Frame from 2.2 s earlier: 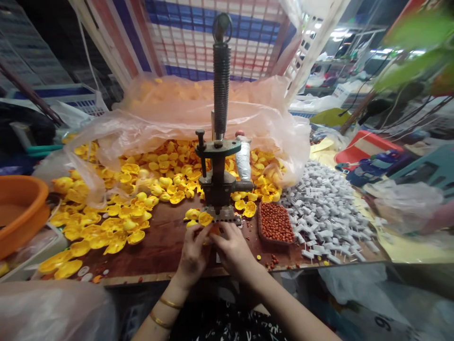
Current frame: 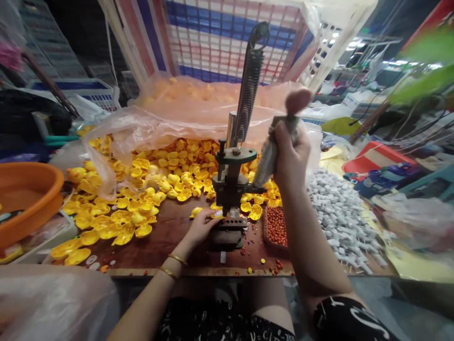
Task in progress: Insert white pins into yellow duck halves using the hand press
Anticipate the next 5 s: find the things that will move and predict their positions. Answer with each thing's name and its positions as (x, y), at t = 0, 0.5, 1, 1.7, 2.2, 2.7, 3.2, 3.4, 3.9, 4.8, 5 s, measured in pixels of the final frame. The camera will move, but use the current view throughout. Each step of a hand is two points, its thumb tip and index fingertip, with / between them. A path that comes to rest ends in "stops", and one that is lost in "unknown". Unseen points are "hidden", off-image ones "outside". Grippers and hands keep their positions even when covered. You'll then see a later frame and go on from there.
press lever with wrapped handle and red knob: (279, 140) (255, 161) stops
yellow duck shell: (196, 212) (196, 212) (198, 211) (220, 234) (223, 238) (221, 237) (217, 242) (217, 238) (207, 219) (215, 222) (214, 216)
white pin: hidden hidden (300, 204) (223, 228) (226, 229) (230, 230) (221, 234) (216, 232) (204, 229) (209, 229) (212, 220)
left hand: (224, 218)/(223, 214) (170, 224)/(166, 210) (199, 217)/(191, 207) (214, 227)/(217, 227) (216, 231)/(220, 230) (215, 233)/(218, 230) (216, 239)/(218, 237) (213, 240)/(215, 223) (211, 232)/(208, 225) (214, 228)/(215, 223) (218, 224)/(219, 219)
right hand: (276, 133)/(269, 136) (305, 203)/(305, 205) (299, 205)/(300, 206) (230, 237)/(226, 230) (230, 235)/(227, 230) (230, 231)/(233, 237) (224, 241)/(226, 225) (220, 250)/(224, 236) (273, 218)/(267, 220) (221, 232)/(221, 233) (221, 226)/(224, 228)

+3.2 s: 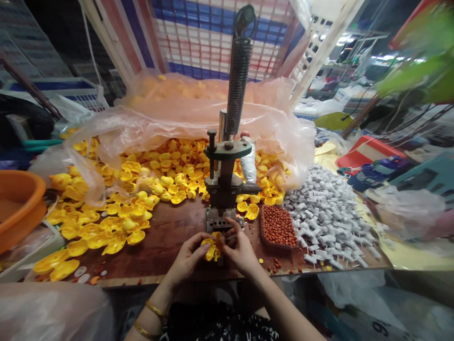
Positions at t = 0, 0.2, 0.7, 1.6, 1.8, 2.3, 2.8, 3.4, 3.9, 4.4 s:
press lever with wrapped handle and red knob: (248, 160) (248, 160) (248, 160) (248, 160) (248, 160) (246, 164) (297, 165) hidden (246, 168) (246, 168)
yellow duck shell: (212, 247) (212, 243) (201, 223) (208, 226) (208, 219) (219, 217) (219, 218) (218, 220) (201, 230) (183, 316)
white pin: (216, 237) (211, 236) (199, 233) (204, 233) (206, 224) (217, 219) hidden hidden hidden hidden
left hand: (211, 243)/(213, 240) (208, 245)/(210, 227) (206, 236)/(203, 228) (208, 232)/(210, 226) (213, 228)/(214, 221) (218, 222)/(222, 218) (218, 223)/(221, 223) (220, 226)/(221, 223) (204, 229)/(208, 224) (186, 307)/(186, 308)
right hand: (220, 245)/(222, 227) (216, 255)/(220, 239) (269, 217)/(264, 219) (216, 235)/(216, 237) (216, 228)/(219, 230) (241, 151)/(244, 158) (431, 98)/(326, 135) (378, 126)/(285, 151) (265, 163)/(265, 157) (198, 308)/(189, 306)

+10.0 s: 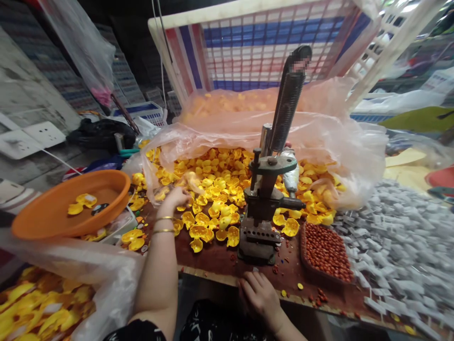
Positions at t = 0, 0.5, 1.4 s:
left hand: (188, 185)/(183, 185) (169, 211)/(145, 212) (175, 220)/(173, 214)

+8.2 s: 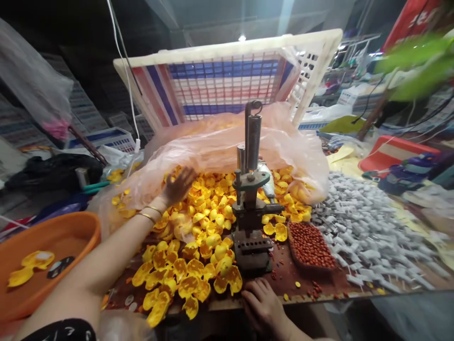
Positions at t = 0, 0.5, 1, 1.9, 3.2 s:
left hand: (189, 184)/(196, 173) (208, 182)/(206, 174) (233, 265)/(229, 250) unknown
right hand: (249, 298)/(242, 296) (250, 299)/(245, 301) (286, 296)/(277, 294) (325, 219)/(326, 214) (273, 262)/(264, 258)

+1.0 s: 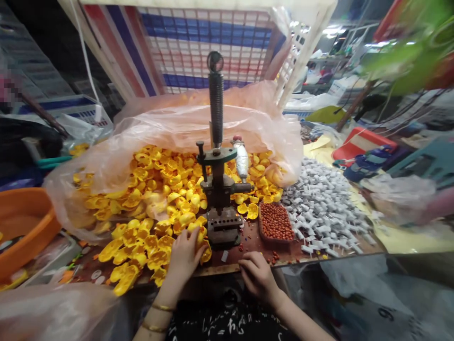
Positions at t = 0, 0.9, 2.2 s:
right hand: (245, 265)/(237, 264) (290, 201)/(292, 196) (237, 238)/(230, 234)

